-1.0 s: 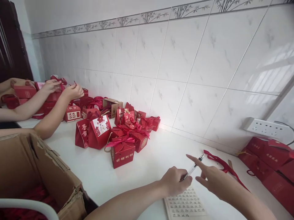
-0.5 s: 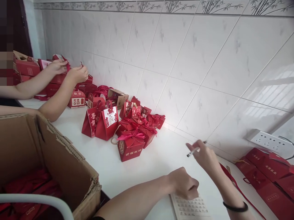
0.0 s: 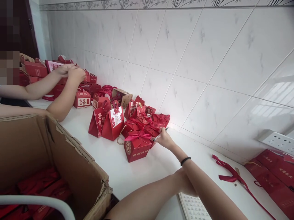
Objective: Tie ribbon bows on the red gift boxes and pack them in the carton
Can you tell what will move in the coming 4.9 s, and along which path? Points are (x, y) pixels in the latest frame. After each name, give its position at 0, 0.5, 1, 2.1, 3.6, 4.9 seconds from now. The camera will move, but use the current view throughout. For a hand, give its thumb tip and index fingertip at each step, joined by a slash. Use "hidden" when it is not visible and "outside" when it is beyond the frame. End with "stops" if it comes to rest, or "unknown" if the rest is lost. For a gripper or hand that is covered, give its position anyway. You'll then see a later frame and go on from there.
clear pen with black cap: (160, 135) (208, 153) (239, 188) (251, 188) (252, 186) (232, 202)
small red gift box with ribbon bow: (152, 134) (188, 147) (207, 168) (208, 171) (207, 168) (206, 173)
right hand: (151, 137)/(161, 132) (191, 153)/(203, 149) (216, 185)/(230, 183) (235, 174)/(234, 178) (238, 176)/(242, 182) (238, 189)/(228, 180)

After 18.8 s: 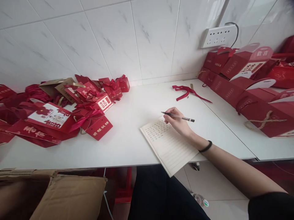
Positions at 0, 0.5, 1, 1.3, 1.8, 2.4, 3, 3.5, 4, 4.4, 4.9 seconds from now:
clear pen with black cap: (178, 117) (187, 119) (189, 120) (189, 119) (188, 119) (189, 119) (185, 116) (175, 120) stops
red gift box with gold lettering and bow: (97, 125) (97, 125) (97, 125) (97, 125) (97, 125) (97, 125) (97, 125) (97, 125) (98, 124) (97, 122) (87, 119)
right hand: (164, 114)/(167, 114) (166, 123)/(170, 125) (165, 123)/(173, 128) (166, 125)/(175, 130) (168, 126)/(176, 130) (169, 125)/(177, 128) (178, 109)/(175, 107) (179, 110)/(177, 110) (179, 112)/(177, 113) stops

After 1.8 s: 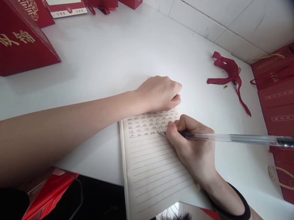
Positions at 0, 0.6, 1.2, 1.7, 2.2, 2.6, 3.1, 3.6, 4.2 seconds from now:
clear pen with black cap: (227, 138) (229, 141) (211, 121) (184, 114) stops
red gift box with gold lettering and bow: (22, 43) (22, 43) (22, 43) (22, 43) (5, 29) (4, 24) outside outside (162, 78)
left hand: (173, 98)/(168, 102) (173, 97)/(168, 102) (170, 97)/(162, 104) (147, 83)/(159, 67) unknown
right hand: (171, 123)/(183, 141) (174, 123)/(189, 141) (211, 102)/(207, 93) (208, 103)/(197, 100) (205, 106)/(193, 104) (203, 105)/(192, 105) (202, 106)/(192, 105) (209, 104)/(197, 102) (256, 70)/(226, 55)

